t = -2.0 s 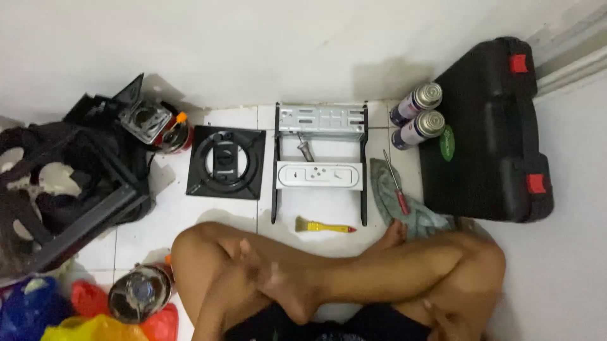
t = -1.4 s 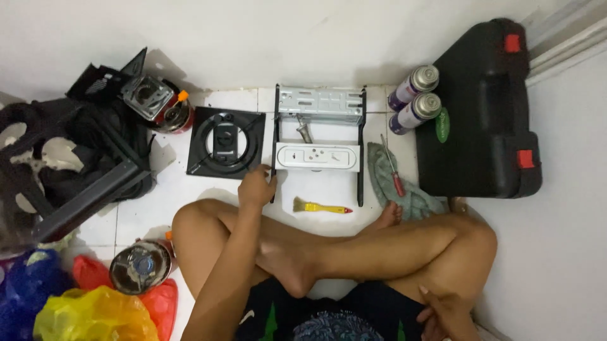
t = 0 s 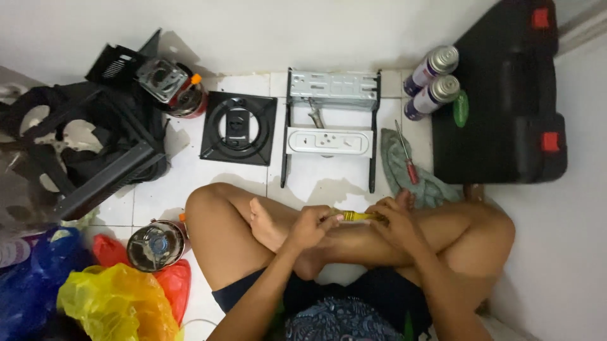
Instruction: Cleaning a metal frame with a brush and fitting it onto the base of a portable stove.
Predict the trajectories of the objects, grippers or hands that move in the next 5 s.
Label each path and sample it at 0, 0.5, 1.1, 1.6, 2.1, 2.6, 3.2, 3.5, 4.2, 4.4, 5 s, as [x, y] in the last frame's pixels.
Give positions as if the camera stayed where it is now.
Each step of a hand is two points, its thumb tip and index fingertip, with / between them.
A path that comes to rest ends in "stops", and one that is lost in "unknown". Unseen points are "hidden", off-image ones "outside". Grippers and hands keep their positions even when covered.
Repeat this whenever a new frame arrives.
yellow paintbrush with red tip: [358, 217] [363, 207] [364, 207] [364, 211] [360, 210] [362, 210] [360, 209] [365, 204] [379, 215] [379, 215] [364, 214]
left hand: [339, 218]/[335, 226] [342, 213]/[343, 198] [349, 208]/[347, 196] [345, 212]/[346, 201] [328, 199]/[333, 199] [330, 204]/[335, 202] [337, 207]/[338, 204] [345, 197]/[345, 198] [365, 219]/[363, 204] [366, 221]/[364, 202] [355, 213]/[361, 208]
right hand: [370, 221]/[365, 212] [373, 216]/[367, 209] [376, 216]/[368, 207] [378, 216]/[364, 209] [376, 216]/[364, 212] [376, 214]/[364, 208] [372, 211]/[362, 205] [371, 208]/[365, 200] [375, 212]/[375, 192] [371, 212]/[370, 198] [367, 215]/[363, 215]

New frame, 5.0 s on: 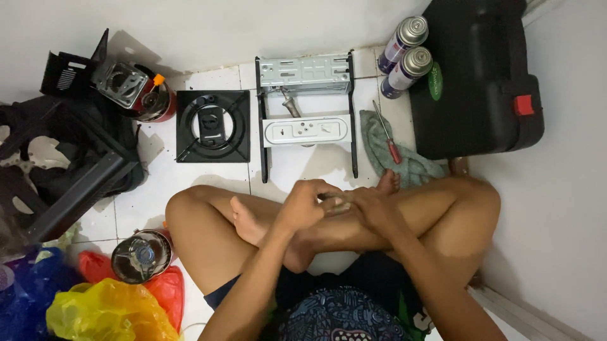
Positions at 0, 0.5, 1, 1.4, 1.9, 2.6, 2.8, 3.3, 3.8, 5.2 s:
yellow paintbrush with red tip: [347, 202] [344, 195] [325, 186] [355, 142] [344, 141] [406, 150] stops
left hand: [338, 202]/[343, 196] [322, 184]/[325, 176] [276, 174]/[279, 171] [229, 180]/[236, 191] [239, 171]/[239, 172] [231, 171]/[238, 174] [227, 164]/[238, 178] [269, 166]/[263, 163] [273, 162]/[263, 155] [273, 151]/[255, 150]
right hand: [354, 202]/[350, 203] [355, 198]/[345, 192] [341, 195]/[335, 191] [362, 163]/[363, 150] [346, 153]/[344, 145] [399, 166]/[405, 149] [382, 169]/[387, 157] [381, 172]/[383, 166] stops

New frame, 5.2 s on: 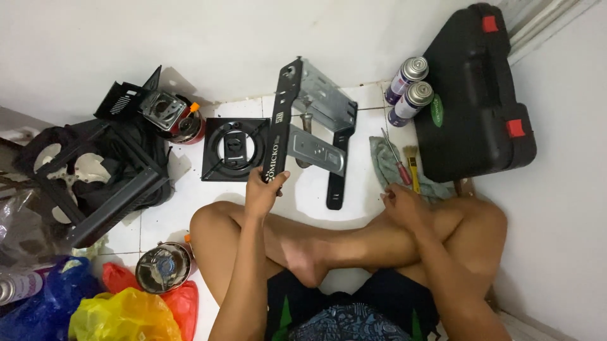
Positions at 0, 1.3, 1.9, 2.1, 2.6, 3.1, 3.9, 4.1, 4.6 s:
silver stove base with black sides: [313, 133] [348, 161] [321, 145] stops
left hand: [288, 172]/[271, 172] [282, 156]/[277, 161] [267, 171]/[277, 184] [272, 168]/[272, 183] [277, 170]/[280, 181] [281, 179]/[279, 185] [280, 174]/[270, 170] [280, 170]/[270, 169] [263, 164]/[266, 172]
right hand: [385, 197]/[387, 192] [376, 186]/[376, 188] [365, 161]/[361, 165] [357, 163]/[362, 161] [354, 169]/[367, 156] [358, 172]/[365, 157] [361, 168]/[366, 164] [359, 166]/[364, 165] [368, 167]/[374, 167]

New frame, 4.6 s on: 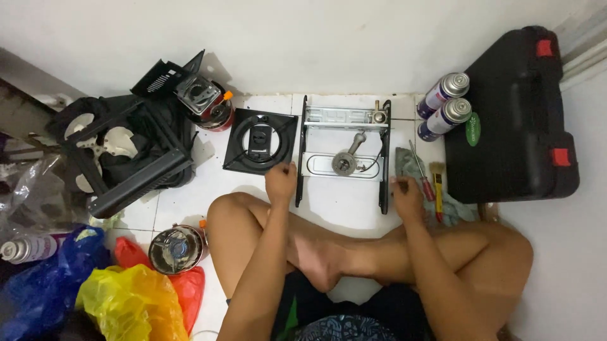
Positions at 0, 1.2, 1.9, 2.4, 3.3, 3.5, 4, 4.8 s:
yellow paintbrush with red tip: [438, 192] [438, 192] [438, 192] [438, 192] [439, 186] [438, 193] [438, 183] [432, 177]
black square metal frame: [123, 155] [124, 154] [192, 156] [350, 184] [355, 180] [353, 176] [358, 173] [371, 195]
left hand: [290, 162]/[291, 170] [142, 161]/[153, 173] [219, 220]/[214, 214] [298, 188]/[298, 184] [309, 200]/[302, 191] [303, 201]/[299, 192] [292, 219]/[315, 187] [296, 225]/[321, 182]
right hand: [393, 178]/[398, 179] [388, 182]/[391, 183] [400, 179]/[404, 179] [396, 193]/[390, 186] [424, 194]/[438, 188] [430, 212]/[443, 210] [444, 199]/[447, 195] [442, 193]/[446, 190]

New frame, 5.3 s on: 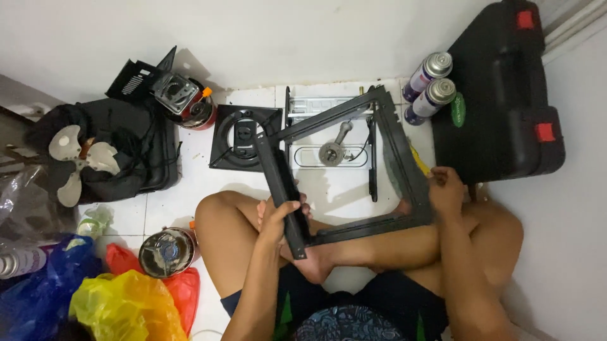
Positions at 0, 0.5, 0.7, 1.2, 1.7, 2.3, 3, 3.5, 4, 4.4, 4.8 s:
yellow paintbrush with red tip: [422, 165] [420, 164] [417, 160] [403, 151] [339, 151] [314, 159] [344, 149] [389, 145] [369, 144] [329, 155] [378, 147]
black square metal frame: [341, 172] [336, 177] [327, 171] [328, 168] [339, 175] [340, 172] [339, 172] [340, 175] [340, 174] [344, 178] [343, 178]
left hand: [297, 205]/[298, 184] [304, 202]/[298, 193] [302, 197]/[293, 194] [306, 193]/[294, 188] [312, 193]/[299, 188] [313, 193]/[300, 188] [313, 194]/[302, 188] stops
right hand: [430, 177]/[433, 172] [432, 175]/[433, 170] [446, 172]/[443, 169] [397, 175]/[408, 162] [352, 171]/[358, 158] [331, 180]/[328, 172] [360, 173]/[361, 165] [384, 167]/[387, 154] [373, 168]/[375, 153] [340, 182]/[335, 168] [370, 169]/[370, 152]

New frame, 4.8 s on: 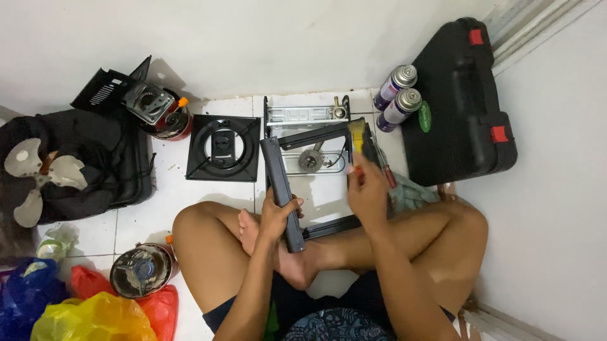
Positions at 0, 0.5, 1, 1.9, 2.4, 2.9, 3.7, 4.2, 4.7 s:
yellow paintbrush with red tip: [358, 151] [334, 159] [312, 165] [306, 195] [309, 188] [311, 183] [289, 212] [289, 196] [297, 201]
black square metal frame: [325, 183] [328, 183] [343, 192] [345, 196] [346, 195] [347, 197] [339, 198] [327, 197] [331, 194]
left hand: [301, 200]/[288, 194] [302, 202]/[290, 196] [303, 206]/[298, 198] [301, 211]/[301, 205] [290, 198]/[300, 202] [294, 201]/[301, 201] [274, 202]/[290, 190] stops
right hand: [350, 172]/[350, 157] [336, 177]/[334, 167] [321, 179]/[317, 166] [319, 187]/[307, 177] [325, 184]/[313, 181] [325, 179]/[322, 177] [292, 224]/[283, 224] [293, 218]/[286, 211] [305, 200]/[299, 211]

